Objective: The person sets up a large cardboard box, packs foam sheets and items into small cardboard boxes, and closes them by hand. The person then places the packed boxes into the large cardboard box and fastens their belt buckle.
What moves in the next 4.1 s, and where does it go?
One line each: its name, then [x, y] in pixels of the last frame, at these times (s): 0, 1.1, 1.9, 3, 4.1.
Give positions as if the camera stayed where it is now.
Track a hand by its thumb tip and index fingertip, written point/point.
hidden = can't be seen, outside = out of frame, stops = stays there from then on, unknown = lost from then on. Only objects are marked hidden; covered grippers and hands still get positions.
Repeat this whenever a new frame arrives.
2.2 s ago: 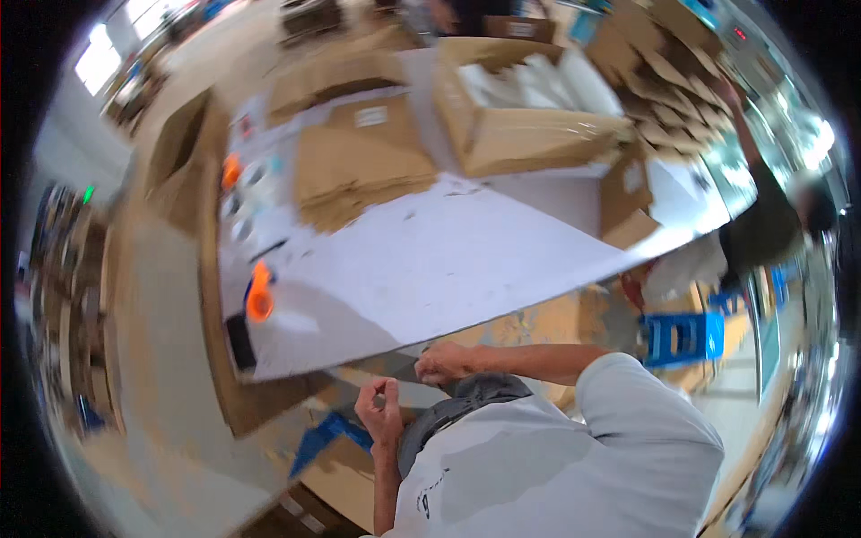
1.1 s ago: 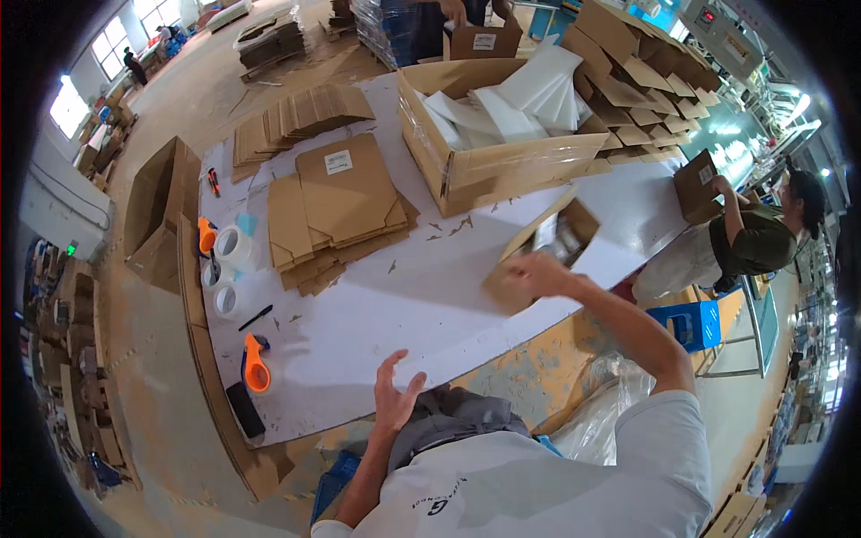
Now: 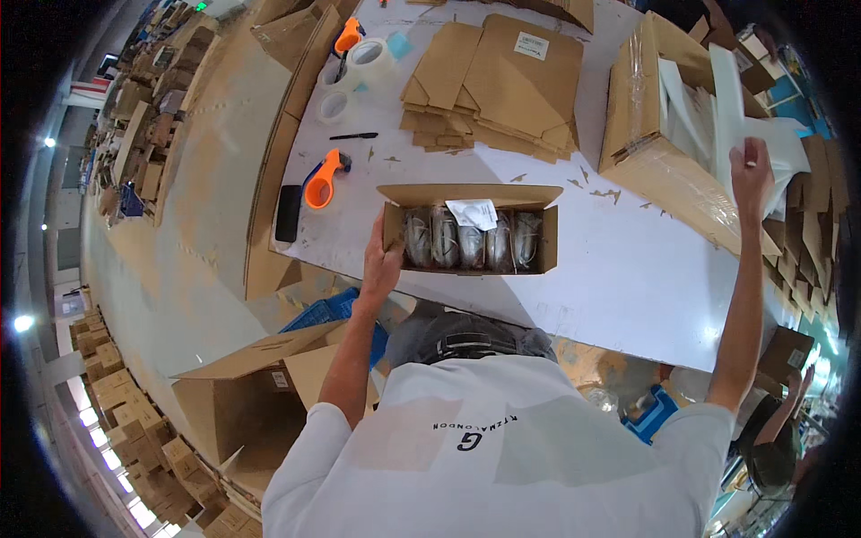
small brown cardboard box with white label: [470, 234] [450, 226] [462, 222] stops
white foam sheet: [730, 118] [443, 241] [438, 235] [446, 237] [446, 237]
left hand: [399, 242]/[386, 206] [371, 231]/[360, 201] [422, 255]/[432, 244] [422, 226]/[404, 184] [400, 250]/[394, 242]
right hand: [734, 153]/[741, 145] [512, 285]/[511, 275] [494, 281]/[496, 271] [506, 247]/[536, 212] [505, 243]/[534, 207]

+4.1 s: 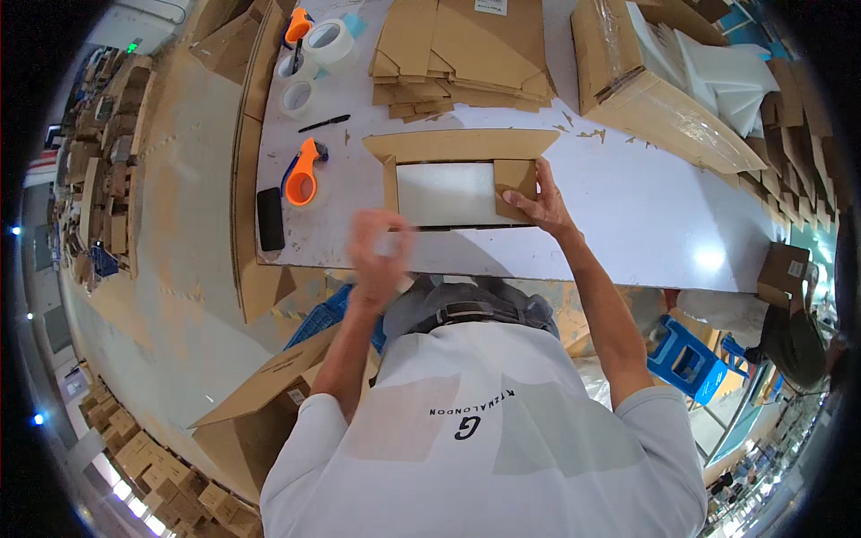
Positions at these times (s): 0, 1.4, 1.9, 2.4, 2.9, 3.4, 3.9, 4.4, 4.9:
small brown cardboard box with white label: [461, 186] [446, 181] [447, 179] [459, 182] [464, 176] [483, 168] stops
left hand: [405, 225]/[397, 217] [459, 265]/[456, 243] [409, 215]/[408, 176] [402, 216]/[415, 185] [442, 212]/[472, 170] [466, 209]/[492, 158] [465, 209]/[496, 159] [461, 205]/[496, 159] [479, 218]/[499, 162]
right hand: [506, 195]/[524, 154] [497, 231]/[471, 163] [499, 217]/[472, 161] [497, 226]/[476, 182] [496, 221]/[479, 193] [512, 267]/[511, 257] [495, 222]/[495, 211] [493, 204]/[497, 212] [496, 201]/[509, 211]

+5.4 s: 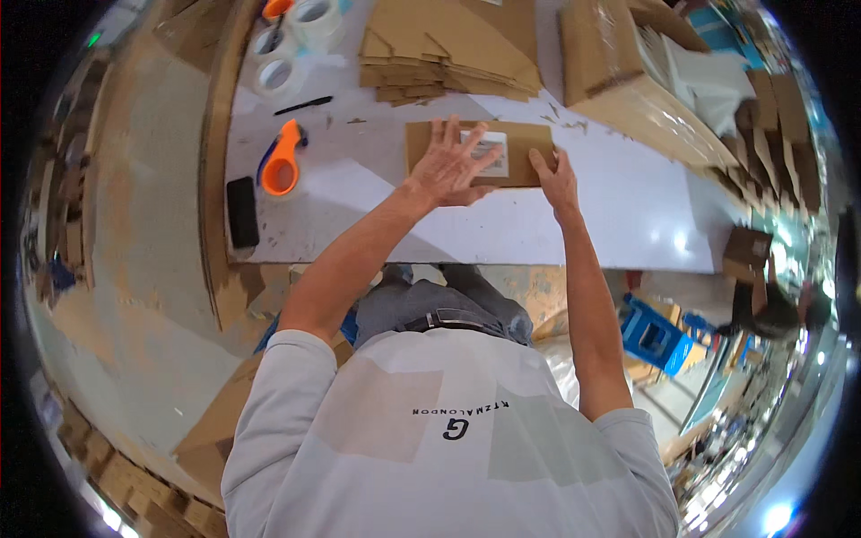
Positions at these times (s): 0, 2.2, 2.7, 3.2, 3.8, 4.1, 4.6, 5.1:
small brown cardboard box with white label: [480, 155] [297, 423] stops
left hand: [486, 194]/[497, 146] [334, 396]/[331, 400] [295, 438]/[299, 434] [290, 321]/[285, 326] [266, 211]/[236, 204] [267, 206]/[238, 197] [268, 207]/[236, 202] [246, 200]/[224, 195]
right hand: [536, 154]/[554, 148] [439, 211]/[398, 164] [403, 263]/[374, 205] [414, 266]/[381, 231] [487, 261]/[486, 240] [483, 265]/[485, 246] [486, 259]/[489, 242] [483, 263]/[490, 250]

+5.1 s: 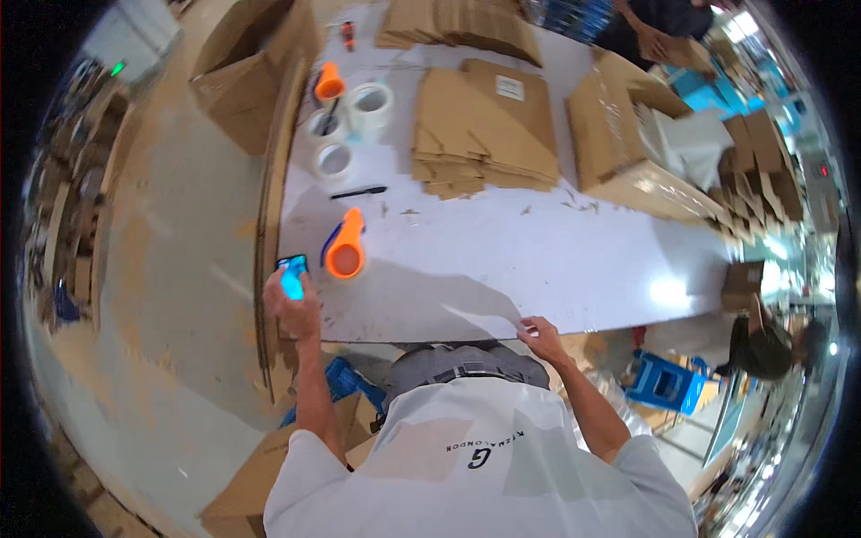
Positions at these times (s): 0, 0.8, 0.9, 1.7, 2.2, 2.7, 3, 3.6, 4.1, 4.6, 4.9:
left hand: [305, 274]/[284, 267] [498, 191]/[493, 184] [515, 205]/[511, 202] [503, 300]/[504, 291] [502, 317]/[503, 308] [538, 308]/[538, 298] [556, 311]/[552, 300] [555, 312]/[550, 304] [522, 298]/[517, 288] [504, 251]/[500, 242] [524, 256]/[523, 247]
right hand: [519, 334]/[523, 321] [529, 318]/[534, 308] [524, 328]/[531, 318] [510, 349]/[515, 337] [504, 369]/[509, 361] [538, 344]/[539, 335] [551, 339]/[550, 329] [562, 318]/[557, 306] [547, 322]/[545, 311] [542, 315]/[542, 304] [530, 320]/[530, 309]

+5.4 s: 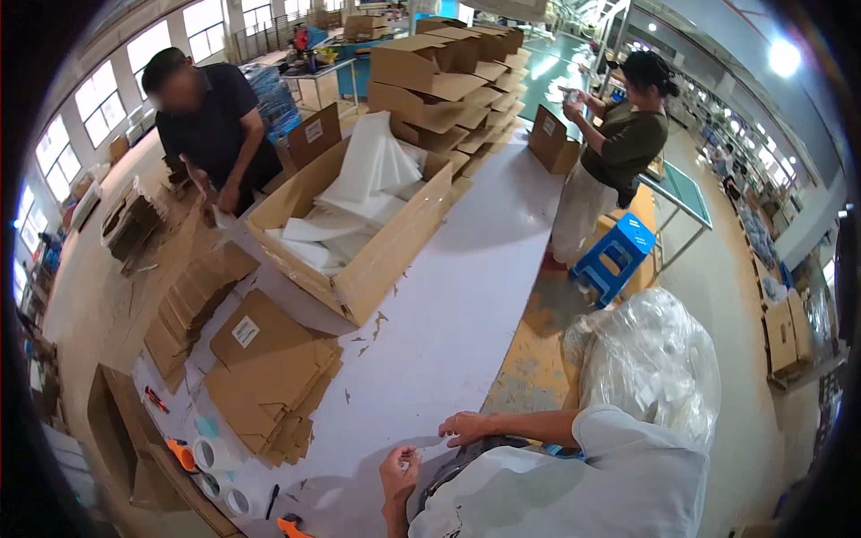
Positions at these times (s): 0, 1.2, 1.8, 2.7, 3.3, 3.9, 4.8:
left hand: [417, 455]/[412, 450] [449, 476]/[447, 472] [454, 474]/[452, 472] [443, 500]/[429, 494] [449, 537]/[457, 528] [458, 500]/[454, 487] [461, 487]/[453, 482]
right hand: [449, 447]/[441, 436] [462, 452]/[453, 440] [459, 452]/[452, 439] [501, 464]/[484, 454] [516, 465]/[496, 474] [514, 467]/[500, 470] [494, 472]/[485, 466]

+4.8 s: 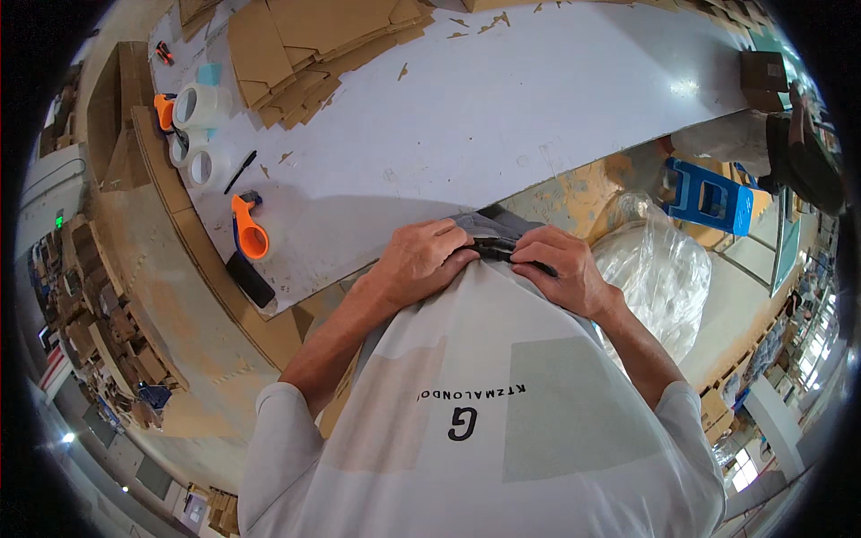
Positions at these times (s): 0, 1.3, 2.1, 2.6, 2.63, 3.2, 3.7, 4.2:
left hand: [471, 259]/[466, 245] [466, 259]/[468, 245] [483, 258]/[479, 250] [479, 233]/[471, 224] [479, 236]/[472, 227] [439, 248]/[448, 229] [449, 273]/[451, 268] [448, 257]/[453, 265]
right hand: [518, 270]/[518, 257] [500, 259]/[502, 246] [514, 261]/[503, 250] [522, 227]/[505, 221] [524, 230]/[507, 224] [484, 236]/[483, 241] [499, 257]/[497, 252] [503, 252]/[499, 249]

